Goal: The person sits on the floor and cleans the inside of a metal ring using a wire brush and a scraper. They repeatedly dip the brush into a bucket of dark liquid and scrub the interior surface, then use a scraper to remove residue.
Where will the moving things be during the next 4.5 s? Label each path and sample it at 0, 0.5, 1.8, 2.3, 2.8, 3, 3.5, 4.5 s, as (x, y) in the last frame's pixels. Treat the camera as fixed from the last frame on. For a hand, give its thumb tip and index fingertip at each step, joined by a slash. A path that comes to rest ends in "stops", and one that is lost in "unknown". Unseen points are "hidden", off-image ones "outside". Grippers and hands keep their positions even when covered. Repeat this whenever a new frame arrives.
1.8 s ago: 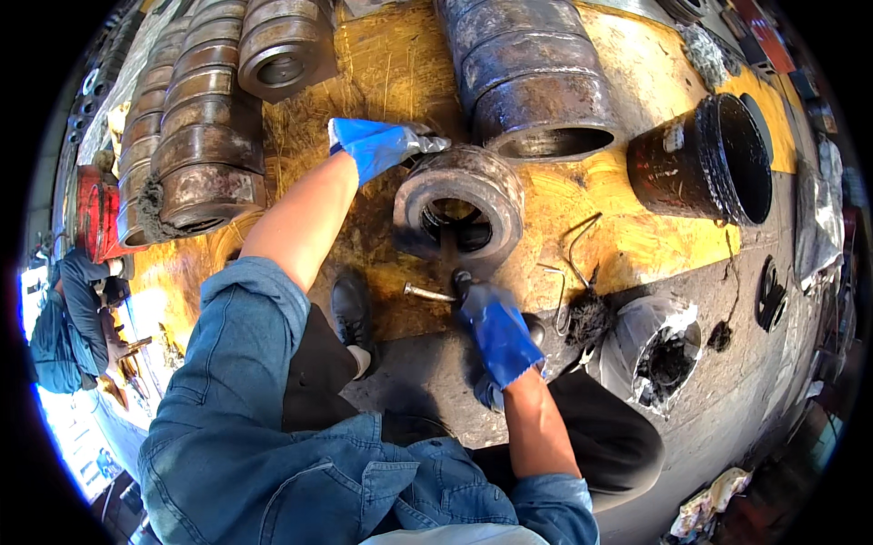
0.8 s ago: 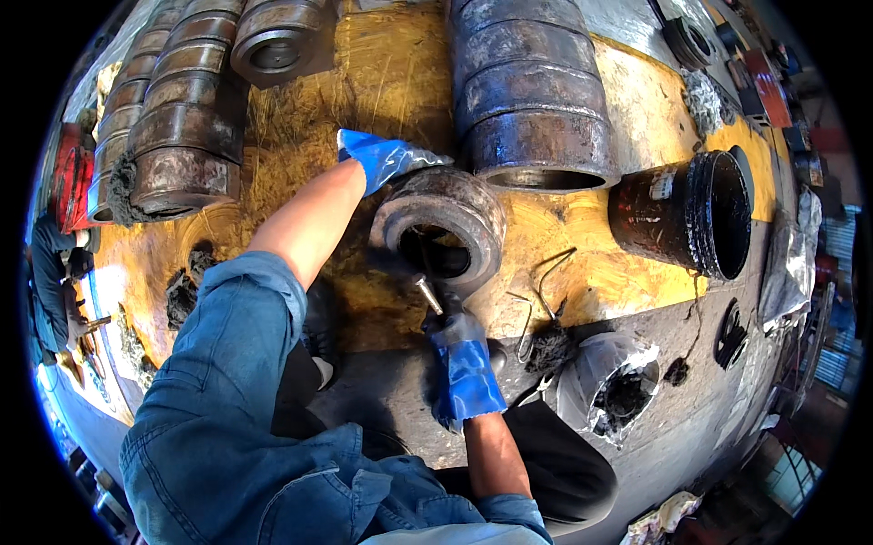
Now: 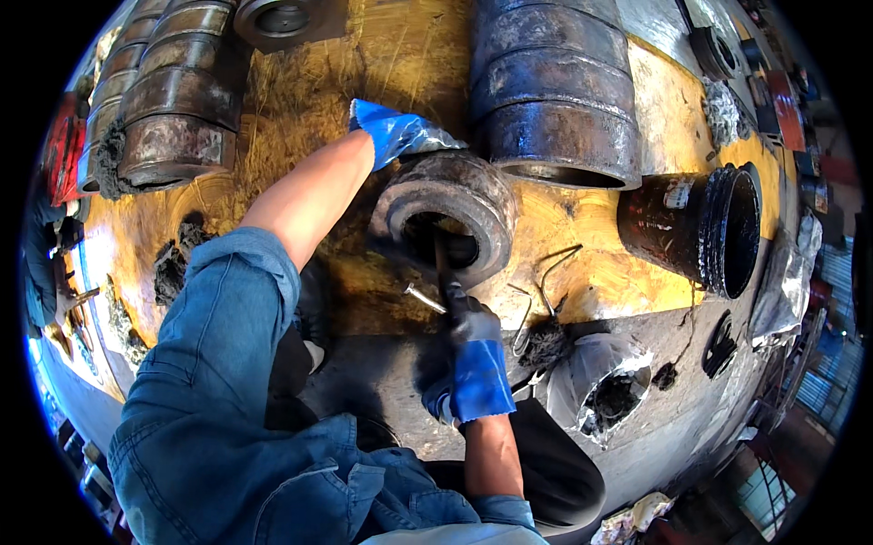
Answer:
thin metal ring: hidden hidden (408, 107) (349, 57) (83, 82) hidden hidden (190, 90)
flat metal scraper with bolt crossbar: (442, 266) (433, 261) (447, 284) (647, 438) (615, 536) outside (440, 515) (399, 486)
left hand: (428, 150)/(430, 137) (426, 150)/(427, 138) (396, 123)/(402, 111) (271, 30)/outside (67, 242)/(149, 41) (117, 279)/(142, 266) (124, 276)/(274, 103) (193, 149)/(254, 74)
right hand: (442, 331)/(447, 300) (434, 308)/(437, 280) (450, 311)/(449, 287) (586, 508)/(619, 424) outside/(561, 495) outside/(492, 487) (480, 531)/(454, 468) (469, 489)/(406, 477)

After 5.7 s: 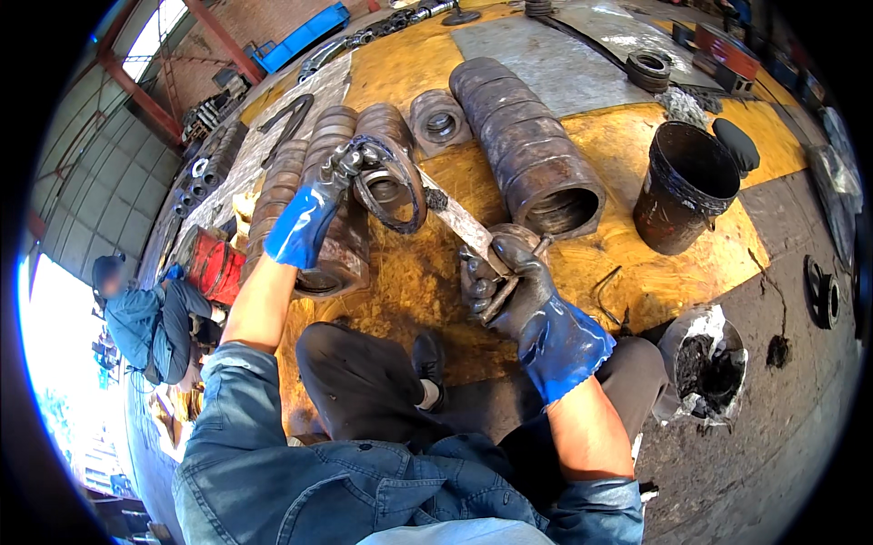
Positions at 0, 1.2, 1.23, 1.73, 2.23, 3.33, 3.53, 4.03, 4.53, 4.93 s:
thin metal ring: (387, 184) (399, 227) (398, 226) (421, 186) (441, 198) (430, 252) (429, 252) (434, 253) (429, 227) (419, 206)
flat metal scraper with bolt crossbar: (464, 225) (466, 240) (465, 240) (511, 219) (502, 213) (457, 249) (456, 249) (462, 250) (486, 229) (501, 228)
left hand: (363, 168)/(365, 158) (390, 198)/(402, 194) (388, 195)/(399, 192) (385, 197)/(386, 186) (400, 205)/(407, 201) (419, 242)/(414, 240) (419, 242)/(412, 242) (425, 238)/(420, 235) (417, 217)/(413, 220) (406, 203)/(407, 202)
right hand: (507, 238)/(472, 244) (500, 250)/(479, 255) (501, 249)/(479, 254) (537, 237)/(513, 231) (529, 238)/(507, 232) (507, 288)/(483, 264) (505, 287)/(485, 267) (507, 284)/(490, 264) (521, 264)/(513, 245) (524, 253)/(518, 246)

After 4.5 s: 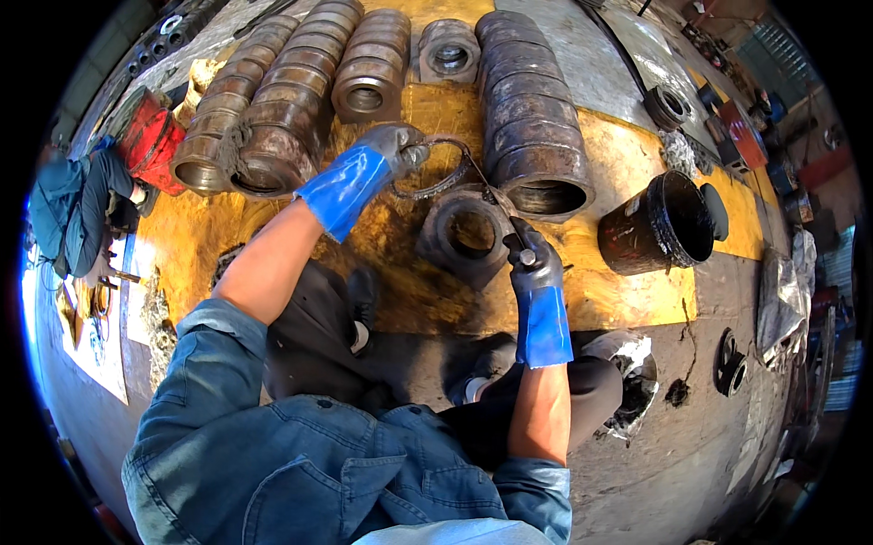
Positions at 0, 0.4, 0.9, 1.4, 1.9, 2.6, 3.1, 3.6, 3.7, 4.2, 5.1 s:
thin metal ring: (430, 166) (436, 143) (446, 119) (453, 101) (450, 85) (447, 82) (433, 70) (438, 73) (442, 75) (454, 107) (456, 128)
flat metal scraper with bolt crossbar: (494, 195) (503, 197) (492, 196) (476, 190) (471, 183) (491, 179) (480, 179) (484, 174) (493, 171) (520, 169) (523, 175)
left hand: (422, 152)/(412, 152) (425, 134)/(422, 132) (421, 121)/(427, 113) (412, 117)/(423, 103) (416, 103)/(427, 97) (404, 92)/(419, 90) (397, 84)/(414, 81) (398, 89)/(415, 84) (399, 89)/(419, 84) (410, 109)/(425, 109) (419, 123)/(430, 125)
right hand: (517, 245)/(515, 223) (519, 233)/(512, 222) (503, 235)/(492, 230) (498, 233)/(485, 228) (502, 233)/(493, 225) (526, 230)/(519, 223) (517, 229)/(505, 221) (520, 226)/(506, 217) (525, 224)/(510, 214) (548, 225)/(542, 219) (553, 231)/(547, 225)

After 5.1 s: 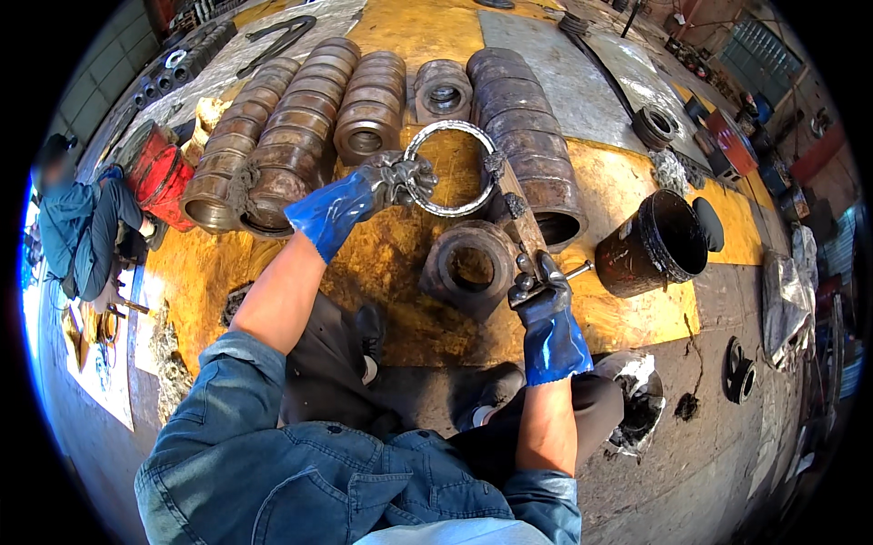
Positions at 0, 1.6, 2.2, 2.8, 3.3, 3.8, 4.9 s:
thin metal ring: (452, 169) (425, 171) (442, 172) (453, 157) (439, 117) (438, 127) (464, 158)
flat metal scraper with bolt crossbar: (516, 208) (602, 404) (589, 428) (579, 440) (687, 336) (477, 200) (500, 208)
left hand: (418, 166)/(428, 167) (360, 174)/(370, 170) (363, 176)/(372, 169) (391, 171)/(416, 169) (411, 140)/(421, 133) (413, 146)/(420, 140) (433, 168)/(438, 163)
right hand: (546, 259)/(541, 253) (566, 422)/(569, 423) (564, 448)/(572, 446) (565, 470)/(565, 461) (694, 343)/(690, 323) (502, 231)/(486, 220) (533, 250)/(519, 247)

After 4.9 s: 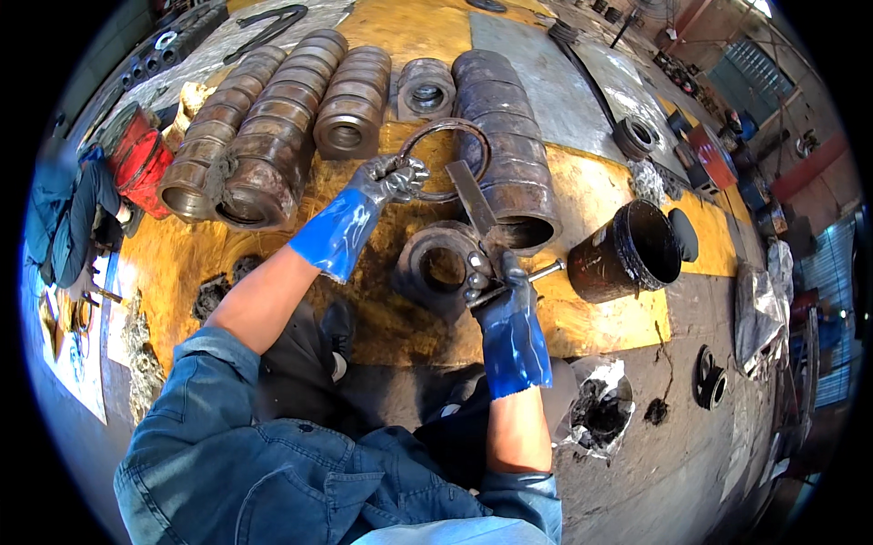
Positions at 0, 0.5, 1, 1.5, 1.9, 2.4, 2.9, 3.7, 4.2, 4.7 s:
thin metal ring: (445, 159) (460, 169) (459, 192) (447, 190) (420, 181) (419, 189) (422, 161) (419, 128) (419, 119) (421, 131)
flat metal scraper with bolt crossbar: (477, 211) (497, 208) (462, 230) (489, 227) (465, 223) (474, 219) (482, 224) (451, 215) (452, 212) (496, 202)
left hand: (413, 168)/(419, 163) (414, 185)/(426, 180) (431, 192)/(420, 184) (413, 187)/(409, 191) (391, 178)/(386, 177) (388, 182)/(383, 180) (389, 170)/(390, 170) (388, 156)/(393, 152) (391, 149)/(399, 143) (390, 149)/(396, 145)
right hand: (508, 254)/(494, 251) (517, 247)/(498, 238) (469, 270)/(478, 251) (499, 268)/(506, 255) (475, 273)/(488, 249) (492, 267)/(499, 246) (498, 257)/(489, 253) (473, 256)/(458, 252) (484, 256)/(472, 250) (509, 248)/(501, 244)

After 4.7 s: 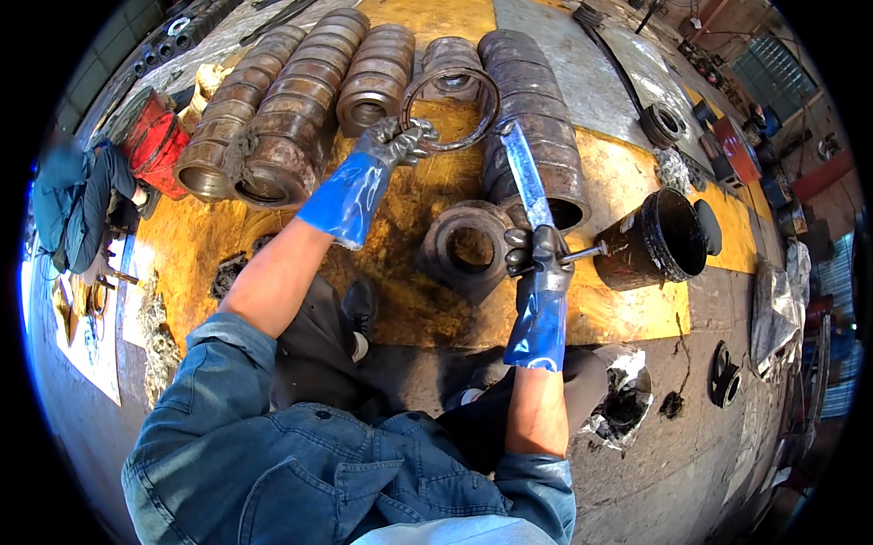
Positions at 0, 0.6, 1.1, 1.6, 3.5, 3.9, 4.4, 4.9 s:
thin metal ring: (450, 106) (425, 76) (438, 85) (457, 114) (454, 143) (461, 146) (463, 153) (469, 158)
flat metal scraper with bolt crossbar: (528, 181) (466, 180) (489, 174) (518, 174) (706, 264) (612, 415) (584, 398) (570, 446)
left hand: (417, 124)/(423, 121) (409, 114)/(417, 107) (419, 123)/(430, 116) (422, 138)/(437, 136) (423, 161)/(432, 159) (426, 164)/(434, 159) (432, 170)/(436, 168) (437, 174)/(441, 169)
right hand: (541, 229)/(533, 225) (508, 226)/(487, 236) (518, 230)/(498, 223) (542, 244)/(538, 226) (698, 320)/(688, 313) (603, 423)/(599, 421) (551, 422)/(551, 422) (563, 441)/(565, 436)

